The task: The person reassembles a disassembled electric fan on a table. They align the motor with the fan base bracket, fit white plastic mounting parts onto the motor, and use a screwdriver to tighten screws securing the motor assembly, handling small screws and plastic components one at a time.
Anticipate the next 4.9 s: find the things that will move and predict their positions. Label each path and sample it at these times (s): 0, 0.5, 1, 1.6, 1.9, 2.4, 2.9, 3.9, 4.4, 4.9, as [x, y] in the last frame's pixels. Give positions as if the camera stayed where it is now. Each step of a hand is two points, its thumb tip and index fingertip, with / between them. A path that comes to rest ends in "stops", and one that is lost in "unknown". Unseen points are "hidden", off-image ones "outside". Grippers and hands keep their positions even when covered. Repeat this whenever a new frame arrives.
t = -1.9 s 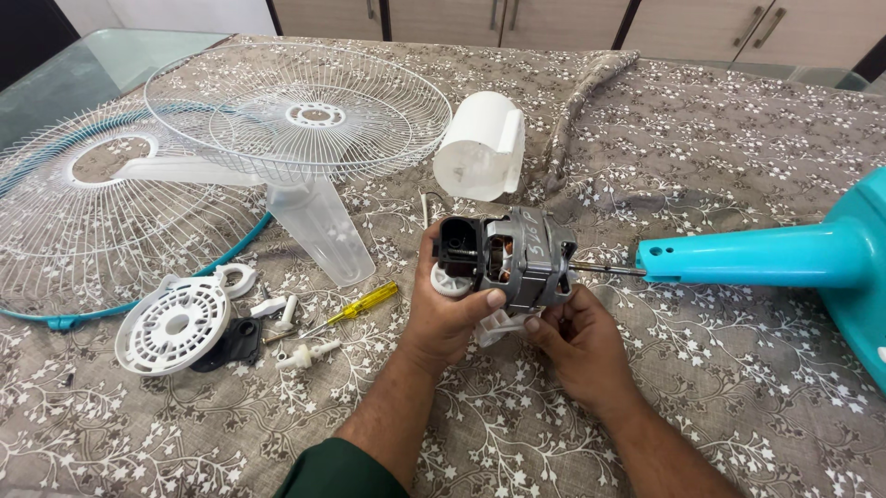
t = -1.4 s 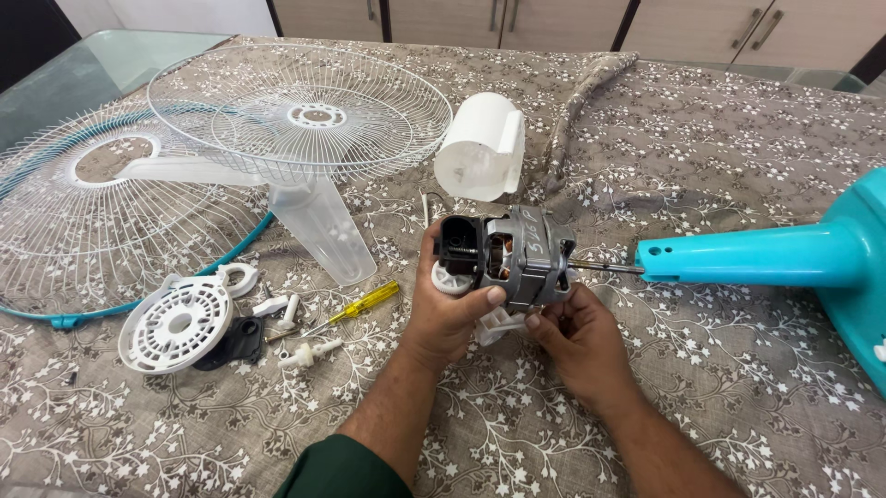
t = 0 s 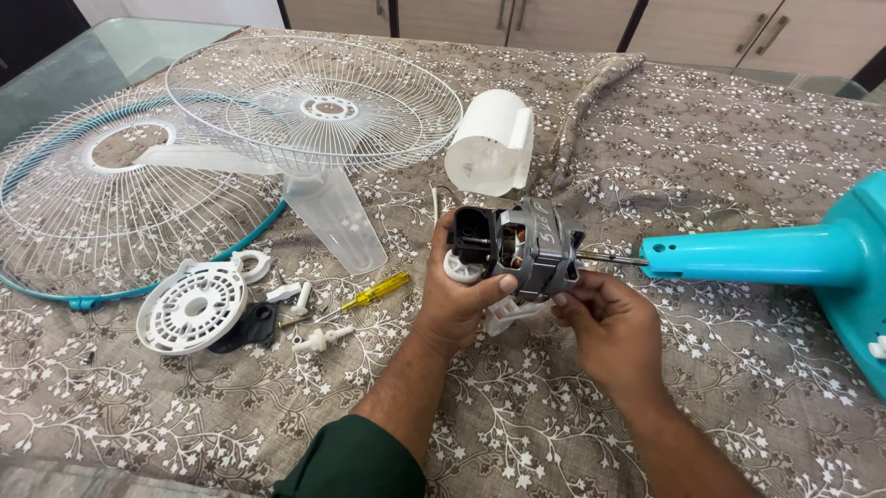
white plastic mounting bracket: [512, 314] [511, 316] [511, 316] [508, 317] [512, 318] [504, 314] [515, 341] [508, 334] [519, 333] [512, 332]
left hand: [511, 282]/[477, 213] [511, 283]/[478, 216] [511, 283]/[479, 214] [512, 285]/[480, 216] [509, 279]/[478, 213] [501, 262]/[470, 219] [514, 252]/[482, 244] [507, 266]/[446, 213] [528, 356]/[513, 292] [518, 353]/[521, 302]
right hand: [563, 300]/[560, 290] [554, 301]/[554, 297] [550, 308]/[557, 304] [539, 311]/[547, 293] [525, 337]/[548, 293] [530, 307]/[539, 288] [533, 335]/[547, 309] [529, 334]/[535, 309] [529, 334]/[534, 313] [545, 332]/[536, 311]

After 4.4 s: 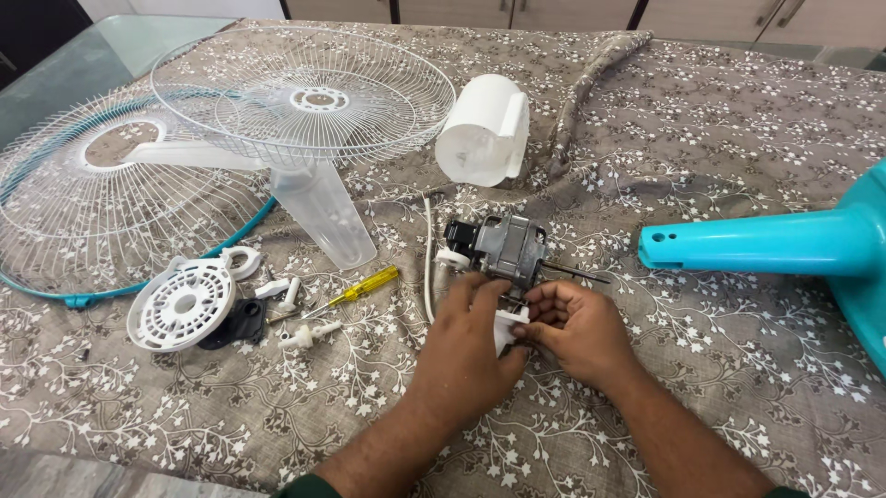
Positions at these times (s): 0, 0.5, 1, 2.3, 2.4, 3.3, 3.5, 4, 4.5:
left hand: [514, 352]/[498, 286] [504, 348]/[507, 297] [510, 350]/[514, 298] [508, 350]/[513, 301] [507, 350]/[515, 299] [510, 350]/[514, 299] [510, 350]/[514, 301] [512, 346]/[510, 293] [451, 299]/[431, 280]
right hand: [520, 329]/[526, 307] [536, 326]/[527, 305] [529, 294]/[530, 303] [532, 297]/[533, 307] [531, 297]/[534, 309] [536, 292]/[541, 304] [531, 295]/[538, 306] [542, 288]/[552, 300] [622, 265]/[597, 291]

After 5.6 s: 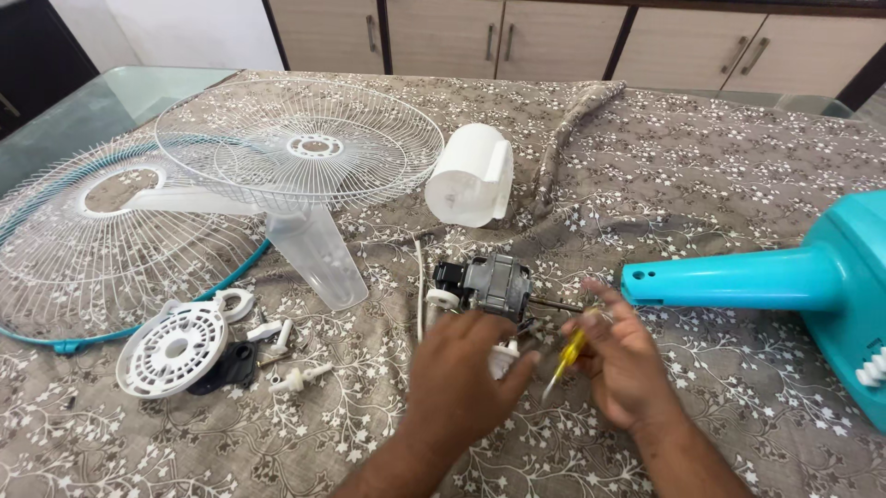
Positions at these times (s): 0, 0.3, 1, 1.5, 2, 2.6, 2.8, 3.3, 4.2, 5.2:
white plastic mounting bracket: [503, 358] [493, 349] [487, 338] [489, 342] [493, 343] [491, 348] stops
yellow-handled screwdriver: [566, 360] [579, 291] [542, 267] [544, 272] [548, 276] [548, 278] [549, 285] stops
left hand: [533, 365]/[509, 337] [504, 371]/[493, 319] [497, 376]/[500, 319] [496, 375]/[503, 323] [506, 374]/[503, 324] [504, 374]/[500, 330] [505, 376]/[499, 332] [504, 378]/[502, 335] stops
right hand: [588, 312]/[579, 294] [618, 271]/[617, 268] [551, 265]/[559, 228] [553, 264]/[558, 229] [559, 261]/[562, 245] [572, 262]/[567, 249] [567, 267]/[569, 254] [574, 262]/[572, 257] [563, 264]/[572, 243] [568, 264]/[568, 252]

